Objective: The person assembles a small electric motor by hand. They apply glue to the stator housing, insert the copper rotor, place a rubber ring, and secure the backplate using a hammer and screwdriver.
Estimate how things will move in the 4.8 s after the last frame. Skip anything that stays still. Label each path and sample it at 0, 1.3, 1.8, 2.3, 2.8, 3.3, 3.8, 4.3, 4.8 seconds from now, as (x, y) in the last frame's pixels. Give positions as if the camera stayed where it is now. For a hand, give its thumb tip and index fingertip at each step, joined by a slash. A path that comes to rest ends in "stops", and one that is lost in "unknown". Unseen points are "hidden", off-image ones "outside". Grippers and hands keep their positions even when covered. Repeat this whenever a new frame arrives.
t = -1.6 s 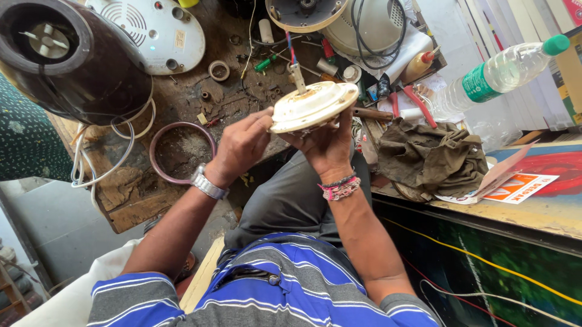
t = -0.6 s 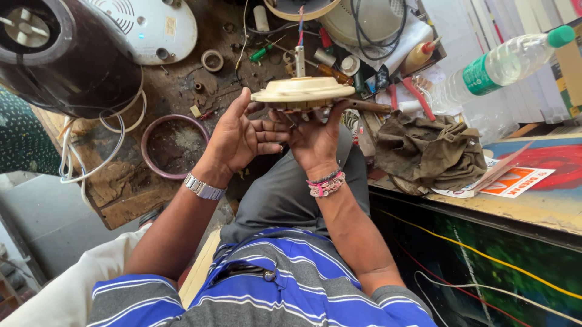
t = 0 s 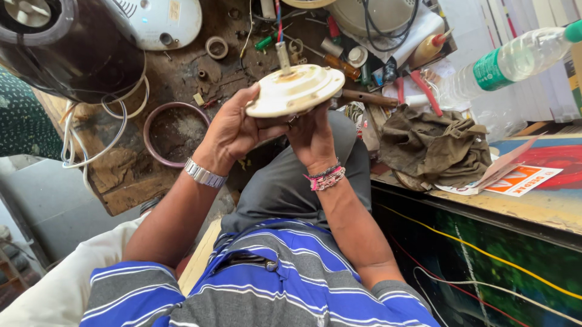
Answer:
cream motor housing with copper windings and shaft: (295, 92) (274, 116) (268, 99) stops
wooden-handled ball-peen hammer: (364, 97) (364, 97) (364, 97) (357, 95) (345, 90) (292, 100) stops
left hand: (247, 84)/(276, 90) (261, 125)/(260, 114) (256, 109)/(255, 99) (256, 109)/(255, 96) stops
right hand: (325, 104)/(295, 89) (291, 114)/(302, 88) (293, 97)/(306, 77) (373, 106)/(371, 92) (350, 111)/(357, 98) (298, 120)/(307, 97) stops

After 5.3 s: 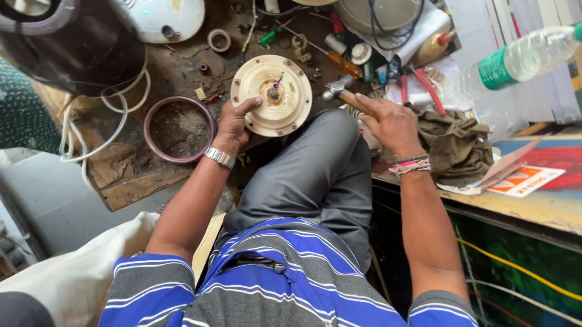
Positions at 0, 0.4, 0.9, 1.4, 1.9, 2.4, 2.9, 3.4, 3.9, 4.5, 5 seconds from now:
cream motor housing with copper windings and shaft: (271, 95) (272, 94) (305, 111) (272, 113) (256, 89) (235, 59) (236, 54) (236, 66) (267, 98) (273, 96) (273, 99)
pink-purple ring: (179, 130) (179, 130) (179, 130) (179, 130) (179, 130) (175, 127) (200, 145) (355, 118) (284, 94) (278, 98) (280, 103)
left hand: (260, 100)/(257, 88) (258, 96)/(254, 88) (272, 109)/(293, 107) (249, 93)/(275, 88) (229, 74)/(264, 66) (208, 49)/(248, 46) (206, 43)/(250, 42) (218, 55)/(262, 47) (257, 89)/(285, 75) (262, 93)/(292, 81) (256, 84)/(286, 74)
right hand: (361, 119)/(359, 97) (344, 114)/(348, 95) (314, 130)/(310, 96) (269, 148)/(297, 80) (292, 117)/(317, 135) (218, 164)/(219, 164) (230, 168)/(225, 163) (352, 158)/(358, 146) (304, 140)/(296, 128) (296, 144)/(288, 129) (260, 163)/(308, 75)

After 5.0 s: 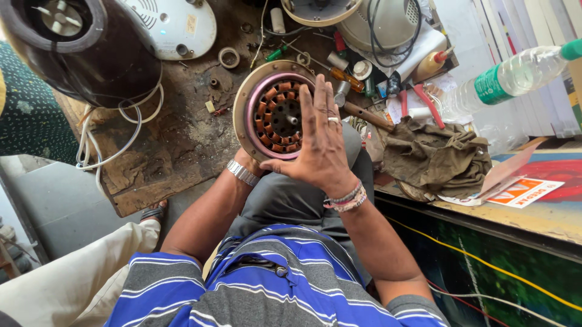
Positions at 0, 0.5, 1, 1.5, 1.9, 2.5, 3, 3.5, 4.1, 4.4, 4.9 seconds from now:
cream motor housing with copper windings and shaft: (277, 113) (282, 116) (281, 114) (280, 114) (278, 113) (273, 110) (269, 109) (251, 131) (257, 127) (263, 116) (277, 114)
pink-purple ring: (284, 115) (293, 116) (291, 117) (295, 118) (288, 118) (278, 112) (271, 109) (257, 131) (262, 126) (268, 115) (281, 115)
left hand: (262, 99)/(290, 89) (268, 96)/(296, 88) (268, 99)/(295, 90) (263, 99)/(293, 90) (263, 99)/(292, 88) (261, 104)/(284, 90) (255, 93)/(296, 91) (243, 116)/(271, 115) (247, 109)/(277, 120) (245, 97)/(280, 102) (262, 101)/(286, 108)
right hand: (264, 173)/(310, 90) (265, 163)/(309, 79) (263, 159)/(312, 83) (265, 164)/(312, 84) (260, 167)/(312, 86) (298, 139)/(306, 105) (267, 199)/(267, 167) (288, 184)/(289, 169) (295, 171)/(294, 158) (302, 158)/(302, 145) (291, 132)/(298, 111)

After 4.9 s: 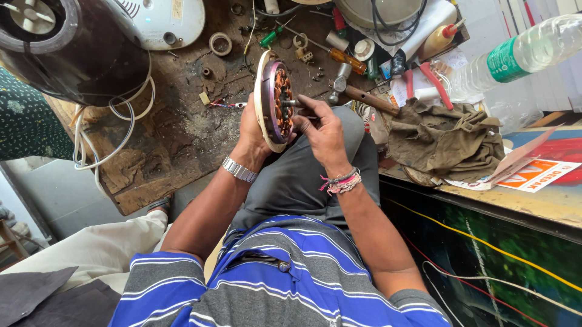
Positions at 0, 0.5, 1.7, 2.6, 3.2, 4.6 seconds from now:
cream motor housing with copper windings and shaft: (275, 101) (274, 104) (233, 123) (272, 86) (285, 91) (291, 93)
pink-purple ring: (279, 103) (281, 105) (237, 123) (279, 86) (297, 90) (305, 92)
round cream motor cover: (312, 2) (312, 2) outside (341, 92) (299, 101) (315, 98)
left hand: (258, 88)/(284, 94) (260, 89)/(278, 93) (221, 104)/(260, 101) (253, 74)/(283, 63) (273, 76)/(293, 76) (271, 76)/(287, 51)
right hand: (291, 120)/(297, 97) (288, 109)/(288, 100) (357, 3)/outside (374, 80)/(346, 65) (331, 81)/(304, 57) (335, 80)/(301, 75)

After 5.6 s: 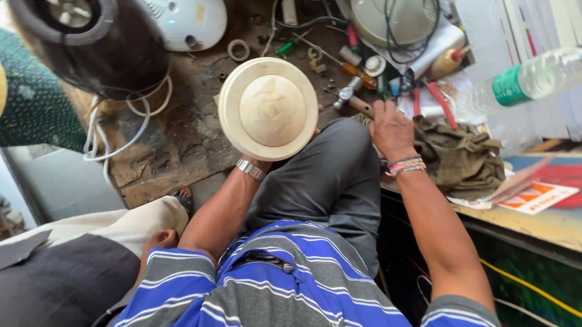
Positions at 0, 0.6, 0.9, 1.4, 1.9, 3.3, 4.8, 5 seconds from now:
cream motor housing with copper windings and shaft: (224, 111) (248, 97) (249, 98) (248, 94) (247, 91) (216, 97) hidden hidden
wooden-handled ball-peen hammer: (363, 105) (344, 141) (328, 133) (330, 129) (326, 131) (322, 146) (334, 130) (365, 130)
round cream motor cover: (270, 109) (297, 95) (297, 96) (296, 92) (295, 90) (260, 112) (274, 96) (267, 89)
left hand: (271, 100)/(303, 95) (288, 86)/(322, 82) (286, 85)/(321, 81) (289, 78)/(322, 72) (273, 81)/(312, 74) (259, 105)/(283, 98) (270, 89)/(293, 84) (266, 86)/(292, 84)
right hand: (370, 121)/(377, 109) (336, 163)/(352, 134) (334, 161)/(345, 132) (338, 159)/(349, 131) (332, 162)/(345, 134) (318, 172)/(328, 143) (332, 159)/(346, 128) (356, 161)/(373, 133)

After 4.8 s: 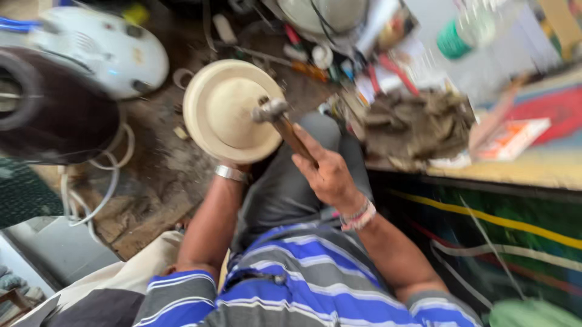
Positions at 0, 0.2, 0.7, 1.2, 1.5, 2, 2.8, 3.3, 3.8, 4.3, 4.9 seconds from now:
cream motor housing with copper windings and shaft: hidden hidden hidden hidden hidden (206, 127) (252, 131) (240, 150) (240, 148) (253, 115) (251, 117)
wooden-handled ball-peen hammer: (287, 133) (321, 123) (325, 114) (280, 125) (274, 128) (430, 120) (438, 120) stops
round cream motor cover: (234, 112) (224, 107) (238, 89) (243, 105) (236, 107) (223, 128) hidden hidden hidden hidden hidden
bunch of small screws: hidden hidden hidden hidden hidden hidden (281, 88) (286, 91) (285, 91) (294, 84) (298, 104)
left hand: (228, 107)/(249, 95) (223, 105)/(248, 95) (223, 89)/(255, 75) (228, 104)/(256, 89) (229, 109)/(252, 96) (194, 121)/(204, 103) (256, 124)/(243, 99) (242, 145)/(229, 123) (242, 142)/(229, 120) (257, 106)/(244, 82) (262, 120)/(229, 92)
right hand: (299, 159)/(302, 126) (324, 154)/(333, 122) (327, 148)/(338, 112) (295, 156)/(298, 121) (282, 160)/(283, 124) (422, 147)/(431, 126) (303, 131)/(299, 120) (293, 85)/(292, 80) (288, 92)/(283, 87) (291, 86)/(292, 78) (299, 97)/(297, 93)

